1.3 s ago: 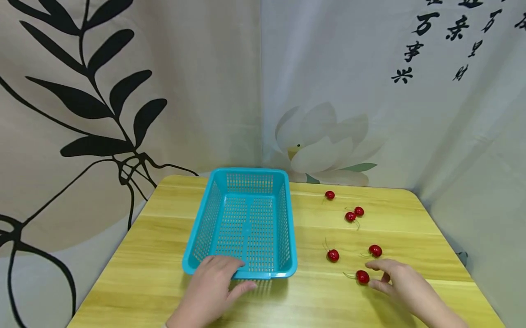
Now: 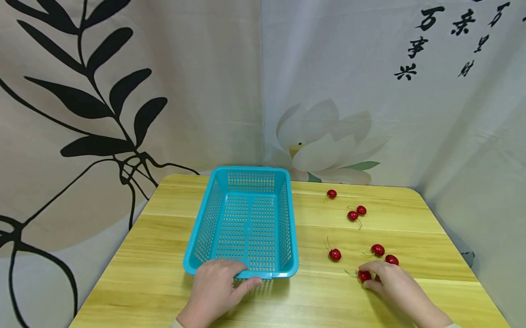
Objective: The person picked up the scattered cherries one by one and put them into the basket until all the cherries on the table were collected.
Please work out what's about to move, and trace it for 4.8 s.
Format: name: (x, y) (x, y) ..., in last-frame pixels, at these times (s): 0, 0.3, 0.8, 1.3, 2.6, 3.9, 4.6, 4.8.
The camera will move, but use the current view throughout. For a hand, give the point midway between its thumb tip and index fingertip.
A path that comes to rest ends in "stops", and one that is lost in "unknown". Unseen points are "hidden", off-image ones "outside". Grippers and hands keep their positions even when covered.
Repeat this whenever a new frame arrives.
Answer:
red cherry: (365, 276) (364, 275) (364, 275) (368, 271) (357, 251) (278, 230) (267, 234) (271, 237)
right hand: (357, 276) (355, 276) (356, 275) (359, 271) (349, 254) (272, 233) (261, 237) (265, 239)

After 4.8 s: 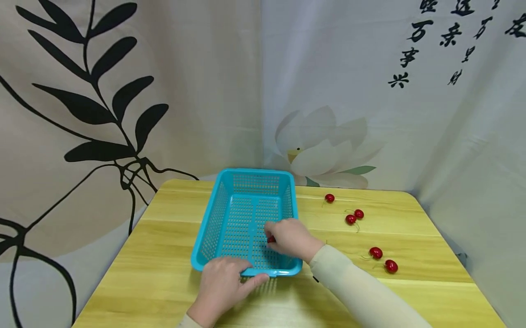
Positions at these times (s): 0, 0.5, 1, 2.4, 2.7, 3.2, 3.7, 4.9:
red cherry: (271, 240) hidden hidden hidden hidden hidden (274, 251) (274, 251)
right hand: (266, 242) (268, 248) (268, 250) (264, 249) (263, 247) (257, 238) (275, 220) (334, 258)

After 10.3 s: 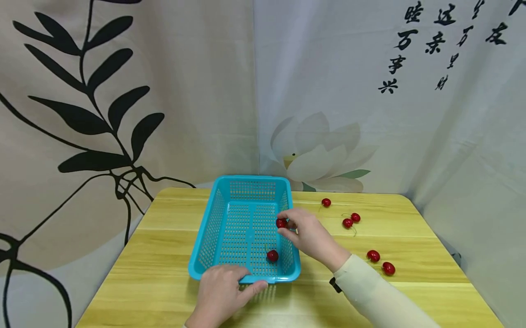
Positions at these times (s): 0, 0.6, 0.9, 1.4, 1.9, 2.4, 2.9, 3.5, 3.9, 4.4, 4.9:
red cherry: (282, 223) (267, 234) (266, 240) (267, 243) (269, 245) (270, 245) (269, 245) (263, 238) stops
right hand: (275, 226) (259, 237) (258, 241) (260, 244) (262, 246) (262, 246) (262, 246) (261, 245) (261, 245) (264, 226) (361, 230)

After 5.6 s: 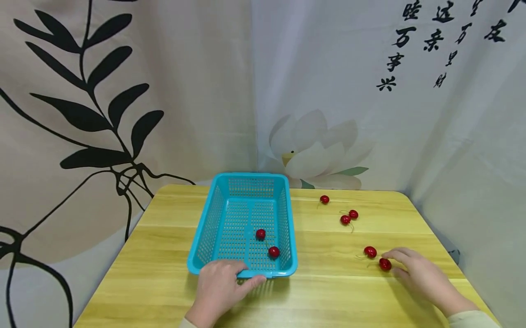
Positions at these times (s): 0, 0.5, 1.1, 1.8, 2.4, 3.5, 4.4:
red cherry: (385, 264) (384, 264) (384, 267) (385, 270) (380, 259) (313, 226) (259, 240)
right hand: (383, 263) (377, 266) (376, 269) (377, 274) (372, 261) (307, 229) (252, 243)

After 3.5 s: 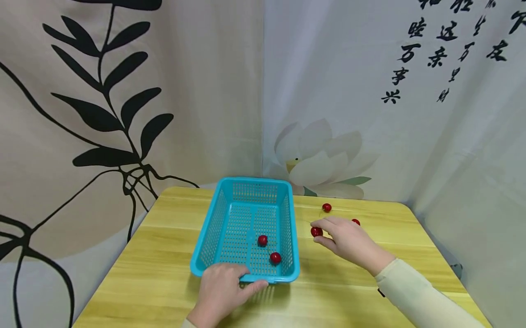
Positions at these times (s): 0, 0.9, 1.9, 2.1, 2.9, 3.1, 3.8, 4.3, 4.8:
red cherry: (316, 231) (262, 244) (264, 255) (264, 256) (265, 258) stops
right hand: (310, 235) (255, 246) (257, 257) (259, 258) (261, 263) (261, 263) (257, 259) (253, 254) (290, 228)

